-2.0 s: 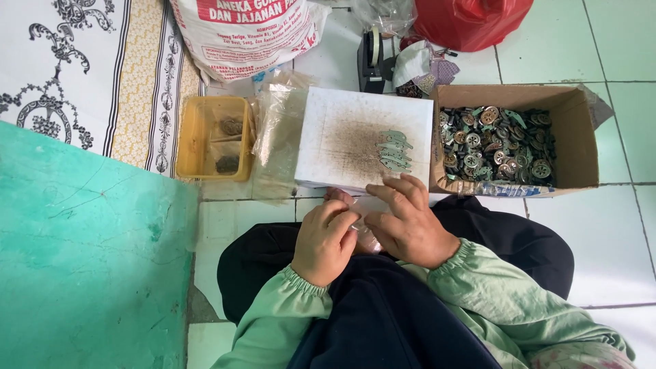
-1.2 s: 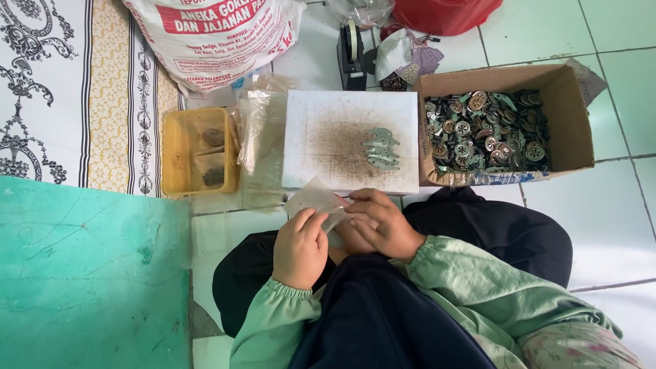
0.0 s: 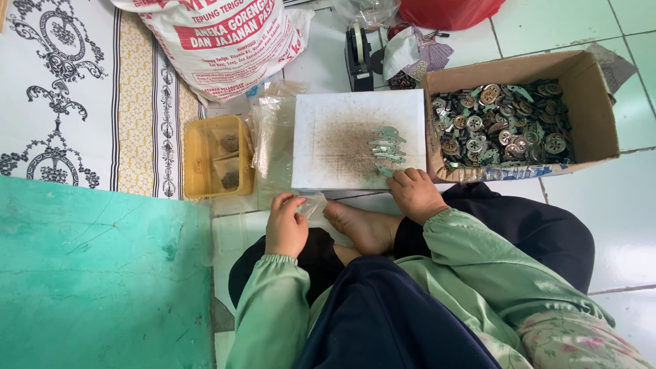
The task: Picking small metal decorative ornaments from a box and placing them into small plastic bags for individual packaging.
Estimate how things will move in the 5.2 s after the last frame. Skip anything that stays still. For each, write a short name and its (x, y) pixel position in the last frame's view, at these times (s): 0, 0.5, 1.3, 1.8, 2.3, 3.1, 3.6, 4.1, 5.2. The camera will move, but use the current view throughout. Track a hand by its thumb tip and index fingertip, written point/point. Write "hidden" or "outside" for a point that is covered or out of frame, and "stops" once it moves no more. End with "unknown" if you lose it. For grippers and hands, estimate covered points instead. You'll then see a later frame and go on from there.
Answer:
small clear plastic bag: (311, 206) (313, 206) (328, 208) (331, 182) (348, 152) (350, 169) (350, 165) (339, 146) (348, 175)
green metal leaf ornament: (390, 158) (390, 158) (390, 158) (390, 158) (390, 158) (388, 146) (344, 152) hidden hidden
left hand: (298, 216)/(303, 201) (302, 212)/(308, 197) (316, 219)/(327, 193) (301, 216)/(307, 187) (330, 159)/(343, 131) (331, 179)/(340, 148) (334, 171)/(341, 141) (313, 156)/(329, 122) (341, 177)/(348, 151)
right hand: (389, 186)/(390, 181) (396, 179)/(399, 179) (342, 203)/(332, 203) (401, 153)/(400, 144) (396, 161)/(398, 152) (397, 153)/(398, 151) (364, 144)/(359, 148) (403, 142)/(401, 136) (347, 158)/(336, 158)

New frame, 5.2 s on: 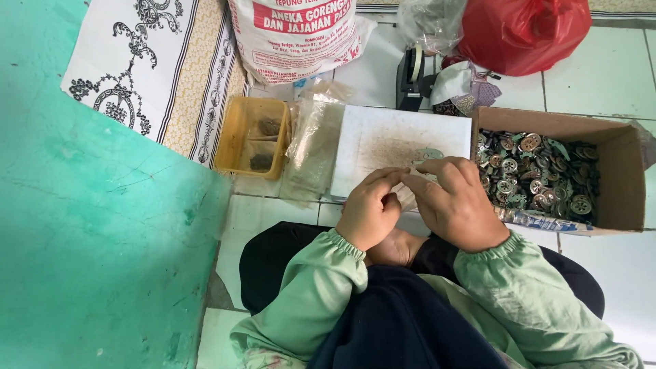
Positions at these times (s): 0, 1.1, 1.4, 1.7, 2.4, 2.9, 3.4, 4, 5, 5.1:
small clear plastic bag: (405, 195) (409, 191) (408, 189) (411, 194) (403, 192) (404, 184) (400, 190) (402, 190) (414, 179) (417, 175)
green metal leaf ornament: hidden (431, 180) (443, 158) (423, 176) hidden hidden hidden hidden hidden hidden
green metal leaf ornament: hidden hidden (429, 181) (429, 181) (429, 181) (429, 181) (429, 181) (438, 154) hidden hidden
left hand: (393, 195)/(408, 173) (389, 197)/(407, 170) (388, 195)/(405, 170) (392, 196)/(407, 170) (385, 198)/(400, 170) (384, 189)/(401, 164) (381, 193)/(396, 167) (381, 189)/(394, 185) (388, 182)/(411, 161) (390, 179)/(415, 155)
right hand: (413, 180)/(402, 177) (432, 189)/(436, 184) (460, 167)/(459, 159) (442, 175)/(431, 177) (439, 168)/(428, 167) (435, 193)/(442, 177) (434, 190)/(436, 185) (453, 167)/(455, 162) (437, 166)/(439, 158) (436, 171)/(438, 163)

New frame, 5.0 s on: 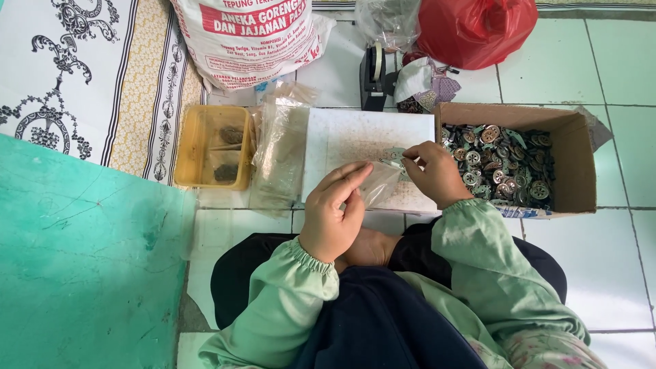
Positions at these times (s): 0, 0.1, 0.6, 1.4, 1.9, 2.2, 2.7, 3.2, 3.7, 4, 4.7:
small clear plastic bag: (379, 183) (382, 180) (365, 183) (364, 196) (370, 196) (373, 198) (369, 201) (372, 198) (370, 184) (367, 191) (370, 199)
green metal leaf ornament: (399, 174) (399, 174) (399, 174) (398, 176) (408, 165) (390, 180) (370, 198) hidden hidden hidden hidden
left hand: (354, 188)/(374, 165) (356, 185)/(377, 160) (347, 193)/(367, 182) (351, 197)/(359, 175) (352, 200)/(364, 175) (356, 202)/(368, 178) (357, 202)/(366, 177) (359, 202)/(369, 177) (352, 192)/(367, 169) (348, 195)/(359, 170) (351, 201)/(362, 174)
right hand: (405, 162)/(406, 154) (405, 166)/(406, 158) (401, 178)/(404, 171) (405, 186)/(410, 176) (422, 169)/(418, 162) (401, 175)/(393, 170) (383, 188)/(377, 194) (382, 188)/(381, 185) (416, 177)/(418, 168) (408, 176)/(410, 169) (411, 175)/(412, 172)

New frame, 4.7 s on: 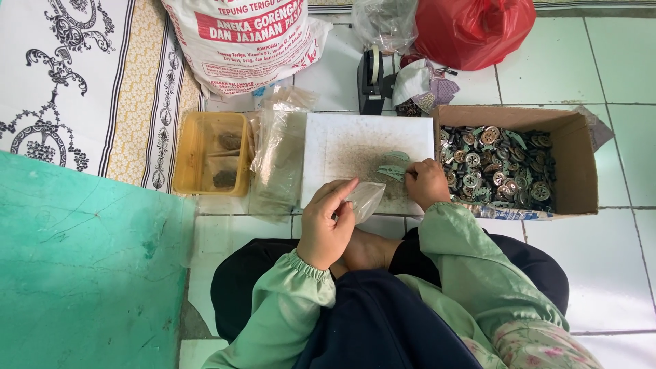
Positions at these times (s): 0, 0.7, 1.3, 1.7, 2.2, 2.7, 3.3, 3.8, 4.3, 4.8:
green metal leaf ornament: (392, 173) (392, 173) (403, 172) (403, 173) (390, 180) (377, 194) hidden hidden hidden hidden
left hand: (347, 203)/(358, 176) (351, 205)/(363, 180) (355, 206)/(367, 180) (360, 209)/(372, 183) (354, 203)/(368, 184) (353, 204)/(367, 187) (351, 203)/(366, 186) (347, 202)/(364, 201) (350, 201)/(363, 186) (341, 201)/(358, 185)
right hand: (410, 174)/(410, 171) (406, 176)/(409, 169) (412, 178)/(414, 175) (411, 180)/(412, 176) (403, 181)/(399, 181) (396, 185)/(394, 186) (380, 191)/(373, 195) (385, 200)/(389, 198) (410, 167)/(416, 150) (398, 182)/(403, 170)

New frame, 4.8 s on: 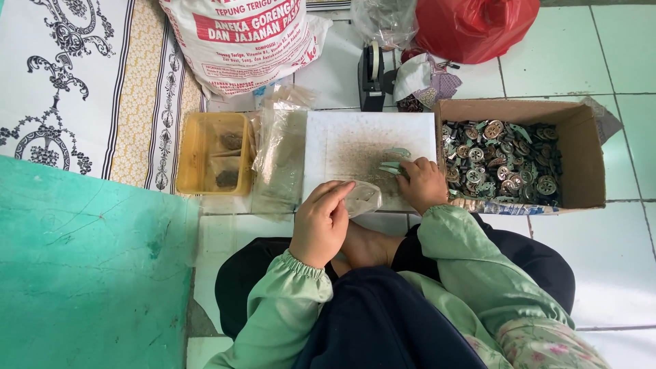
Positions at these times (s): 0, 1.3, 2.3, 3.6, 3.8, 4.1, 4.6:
green metal leaf ornament: (392, 170) (392, 180) (378, 190) hidden hidden hidden hidden
left hand: (339, 199)/(355, 183) (351, 205)/(365, 188) (349, 203)/(364, 188) (340, 205)/(361, 185) stops
right hand: (399, 179)/(404, 166) (402, 182)/(400, 177) (405, 185)/(395, 192) (406, 170)/(406, 163) (403, 173)/(408, 155) (393, 174)/(404, 157) (397, 174)/(404, 158)

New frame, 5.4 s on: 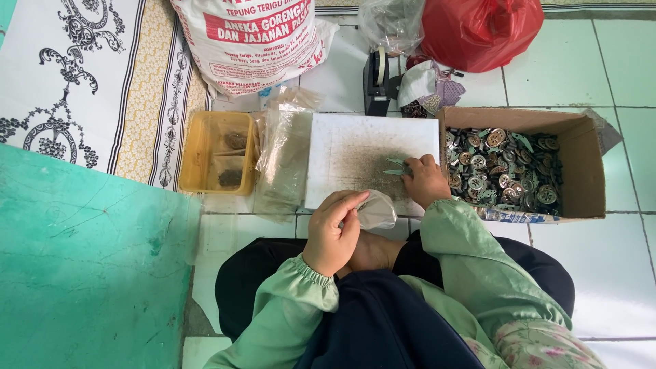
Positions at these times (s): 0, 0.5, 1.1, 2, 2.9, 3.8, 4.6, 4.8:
small clear plastic bag: (376, 210) (378, 211) (379, 212) (378, 214) (384, 214) (381, 216) (346, 196) (343, 201)
green metal leaf ornament: (397, 161) (398, 163) (396, 166) (403, 171) (416, 149) (376, 203) hidden hidden
left hand: (352, 209)/(370, 193) (354, 209)/(371, 194) (355, 212)/(374, 196) (356, 213)/(375, 198) (361, 213)/(380, 198) (361, 208)/(379, 196) (316, 201)/(333, 179) (319, 204)/(332, 184)
right hand: (405, 178)/(408, 164) (405, 177)/(411, 164) (401, 178)/(406, 169) (409, 178)/(411, 176) (421, 161)/(431, 156) (394, 202)/(392, 200) (415, 176)/(411, 171) (403, 178)/(404, 167)

